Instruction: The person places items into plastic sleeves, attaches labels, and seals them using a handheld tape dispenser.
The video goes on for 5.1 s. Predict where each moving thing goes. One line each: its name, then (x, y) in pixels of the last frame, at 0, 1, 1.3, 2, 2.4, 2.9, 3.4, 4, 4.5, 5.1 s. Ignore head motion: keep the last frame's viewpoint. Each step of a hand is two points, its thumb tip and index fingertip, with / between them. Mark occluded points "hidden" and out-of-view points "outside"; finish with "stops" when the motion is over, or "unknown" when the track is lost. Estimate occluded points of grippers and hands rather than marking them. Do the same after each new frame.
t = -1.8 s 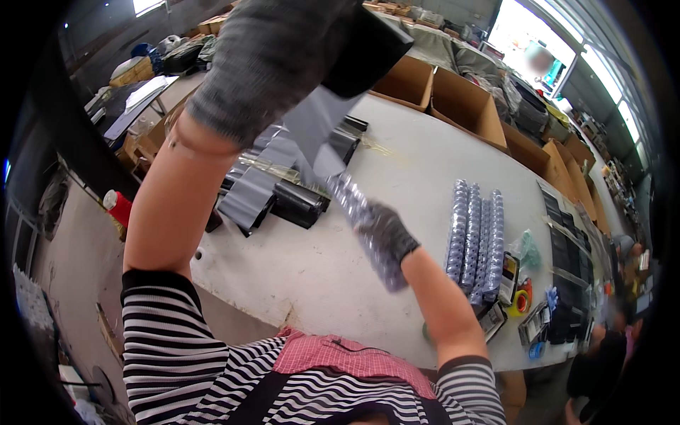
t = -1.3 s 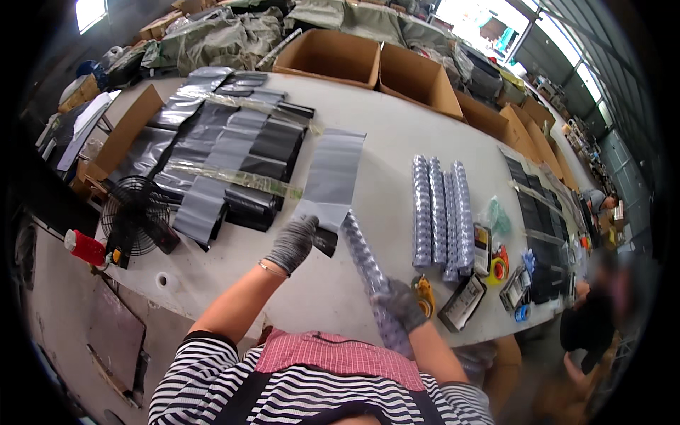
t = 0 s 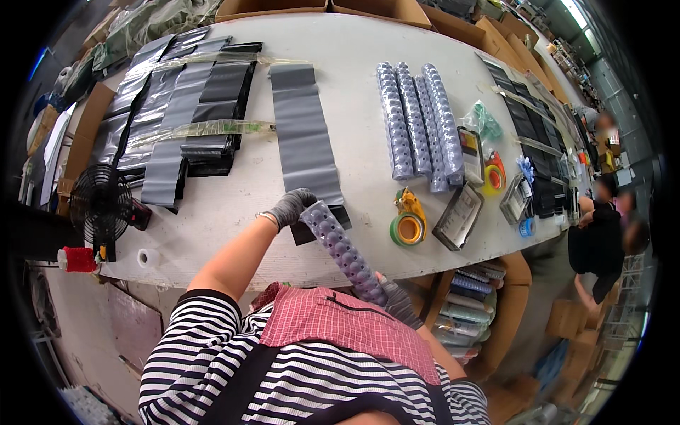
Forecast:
patterned silver-blue roll: (345, 255) (342, 224) (333, 225) (334, 281) hidden hidden hidden hidden hidden hidden
gray plastic mailing sleeve: (305, 143) (300, 118) (300, 115) (334, 171) (337, 139) (330, 147) (334, 122) (339, 144) (340, 143) (340, 149)
small white paper slip: hidden hidden hidden hidden hidden hidden hidden (482, 169) (337, 249) hidden
left hand: (315, 209)/(316, 205) (316, 187)/(315, 183) (306, 183)/(303, 180) (318, 281)/(321, 275) (319, 228)/(325, 225) (330, 239)/(331, 235) (332, 186)/(336, 183) (318, 240)/(318, 235) (317, 229)/(314, 230) (318, 228)/(315, 233)
right hand: (368, 302)/(374, 274) (342, 251)/(357, 224) (333, 184)/(343, 176) (349, 286)/(347, 284) (350, 230)/(350, 231) (339, 245)/(340, 240) (394, 212)/(390, 209) (491, 174)/(489, 174) (345, 248)/(345, 250) (339, 239)/(337, 234)

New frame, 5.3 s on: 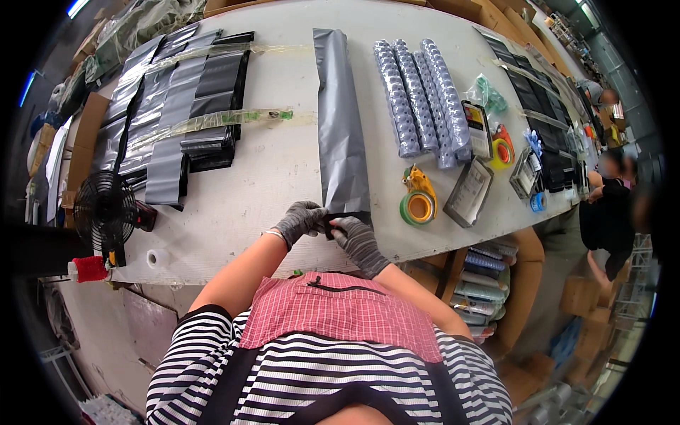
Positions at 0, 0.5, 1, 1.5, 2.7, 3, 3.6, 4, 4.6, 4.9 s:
gray plastic mailing sleeve: (342, 130) (340, 131) (343, 129) (341, 124) (331, 143) (325, 161) (329, 167) stops
white shipping label: (470, 192) (470, 192) (470, 192) (470, 192) (470, 192) (462, 188) (444, 192) (415, 209) (392, 197) (403, 224)
left hand: (327, 209)/(326, 216) (315, 199)/(317, 195) (322, 161)/(345, 151) (323, 159)/(342, 152) (343, 162)/(341, 128) (327, 194)/(333, 160) (386, 217)/(387, 197) (404, 224)/(402, 219) (386, 219)/(383, 207) (392, 221)/(389, 204)
right hand: (335, 230)/(335, 222) (390, 298)/(392, 295) (376, 210)/(371, 194) (366, 203)/(363, 197) (394, 197)/(396, 192) (454, 194)/(458, 189) (432, 209)/(433, 205) (430, 230)/(426, 227) (419, 243)/(412, 243) (418, 238)/(410, 241)

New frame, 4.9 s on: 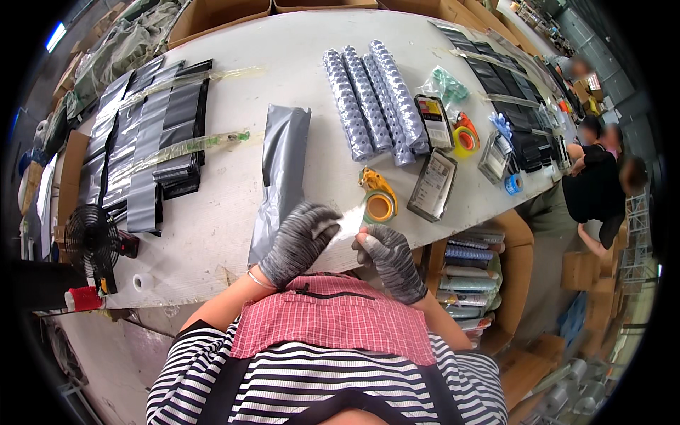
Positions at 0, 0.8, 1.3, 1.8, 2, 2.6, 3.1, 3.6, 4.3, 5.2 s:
gray plastic mailing sleeve: (283, 178) (283, 178) (283, 178) (283, 178) (283, 178) (283, 178) (283, 182) (270, 184) (263, 193) (256, 183)
white shipping label: (346, 224) (365, 216) (369, 210) (366, 207) (326, 213) (286, 158) (282, 159) (277, 161) (272, 172) (266, 157)
yellow tape dispenser with green tape: (378, 197) (378, 197) (378, 197) (378, 197) (378, 197) (378, 197) (378, 197) (372, 201) (333, 249) (286, 222)
left hand: (336, 223)/(331, 207) (346, 240)/(346, 232) (345, 240)/(345, 233) (341, 231)/(342, 232) (311, 203)/(313, 206) (267, 178)/(275, 171) (295, 154)/(300, 136) (279, 177)/(271, 143) (287, 224)/(295, 233) (262, 235)/(242, 207)
right hand: (364, 236)/(358, 240) (358, 235)/(350, 239) (355, 237)/(351, 239) (354, 242)/(355, 239) (383, 248)/(386, 247) (403, 314)/(412, 314) (392, 247)/(399, 247) (378, 208)/(385, 196) (342, 264)/(349, 236) (294, 233)/(296, 203)

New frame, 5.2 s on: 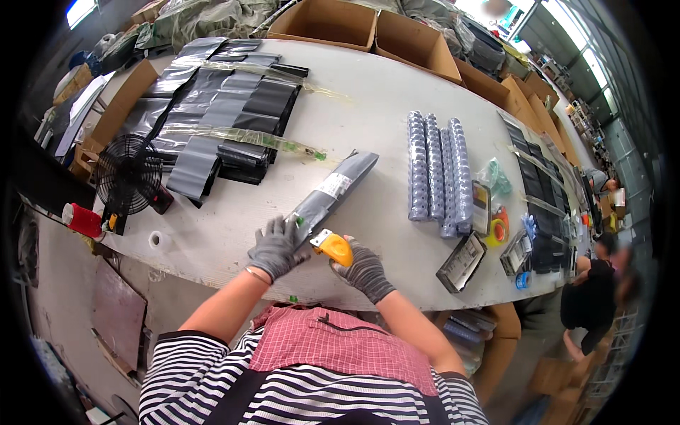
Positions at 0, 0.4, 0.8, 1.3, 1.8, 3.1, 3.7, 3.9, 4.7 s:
gray plastic mailing sleeve: (317, 204) (318, 207) (312, 206) (319, 200) (334, 197) outside hidden hidden hidden
yellow tape dispenser with green tape: (335, 250) (348, 269) (337, 251) (322, 242) (384, 248) (412, 258) stops
patterned silver-blue roll: (418, 165) (418, 165) (418, 165) (418, 165) (418, 165) (418, 165) (418, 165) (418, 165) (400, 169)
left hand: (302, 253)/(291, 219) (283, 238)/(271, 208) (288, 230)/(276, 207) (296, 230)/(293, 213) (310, 226)/(306, 204) (443, 259)/(440, 257) (385, 270)/(382, 261) (365, 270)/(356, 253) (183, 197)/(181, 192)
right hand: (336, 262)/(347, 236) (348, 284)/(359, 255) (339, 269)/(352, 236) (324, 247)/(329, 235) (385, 245)/(388, 243) outside (463, 289)/(461, 283) (435, 221)/(439, 210) (394, 191)/(413, 169)

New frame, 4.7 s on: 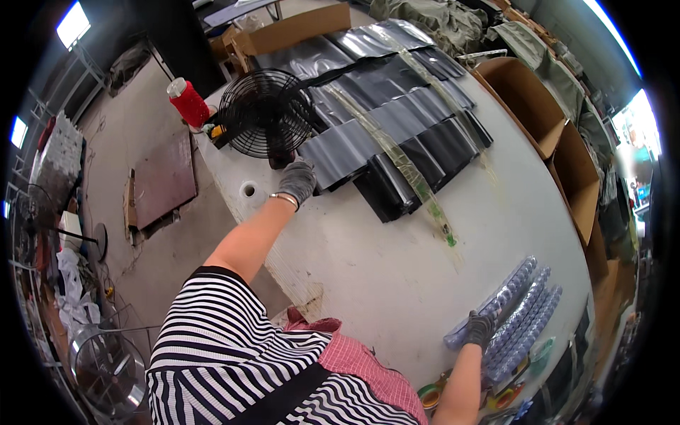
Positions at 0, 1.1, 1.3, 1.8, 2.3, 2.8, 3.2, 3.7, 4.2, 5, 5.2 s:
patterned silver-blue roll: (495, 304) (467, 311) (468, 312) (466, 312) (466, 312) (452, 323) (422, 266) (464, 314) (421, 346) (382, 338) (377, 340)
gray plastic mailing sleeve: (377, 130) (385, 127) (383, 134) (376, 133) (386, 124) (419, 93) (478, 134) (491, 208) (456, 264) stops
left hand: (314, 168)/(316, 161) (301, 160)/(309, 145) (294, 159)/(303, 145) (273, 168)/(287, 153) (325, 172)/(330, 170) (551, 44)/(550, 35) unknown
right hand: (475, 315)/(503, 311) (439, 328)/(473, 324) (440, 328)/(474, 324) (440, 329)/(475, 323) (442, 323)/(475, 325) (430, 355)/(447, 331) (420, 310)/(436, 269) (452, 323)/(467, 311) (372, 380)/(407, 378) (344, 376)/(368, 371) (341, 376)/(367, 371)

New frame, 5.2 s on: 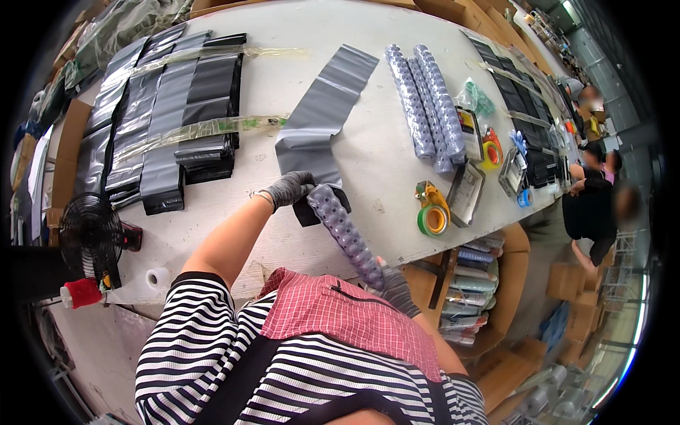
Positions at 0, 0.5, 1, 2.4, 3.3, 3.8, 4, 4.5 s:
patterned silver-blue roll: (346, 238) (355, 239) (320, 210) hidden hidden hidden hidden hidden
gray plastic mailing sleeve: (316, 127) (324, 124) (312, 102) (324, 138) (324, 134) (334, 139) (343, 131) (329, 133)
left hand: (313, 190)/(313, 187) (303, 195)/(298, 185) (306, 168)/(305, 165) (302, 236)/(298, 234) (304, 232)/(297, 228) (317, 220)/(314, 204) (323, 222)/(322, 217) (316, 227)/(314, 220)
right hand: (365, 287)/(374, 261) (377, 288)/(371, 261) (324, 200)/(334, 180) (452, 184)/(449, 182) (466, 148)/(463, 147) (412, 184)/(405, 185) (334, 237)/(329, 238) (330, 201)/(316, 205)

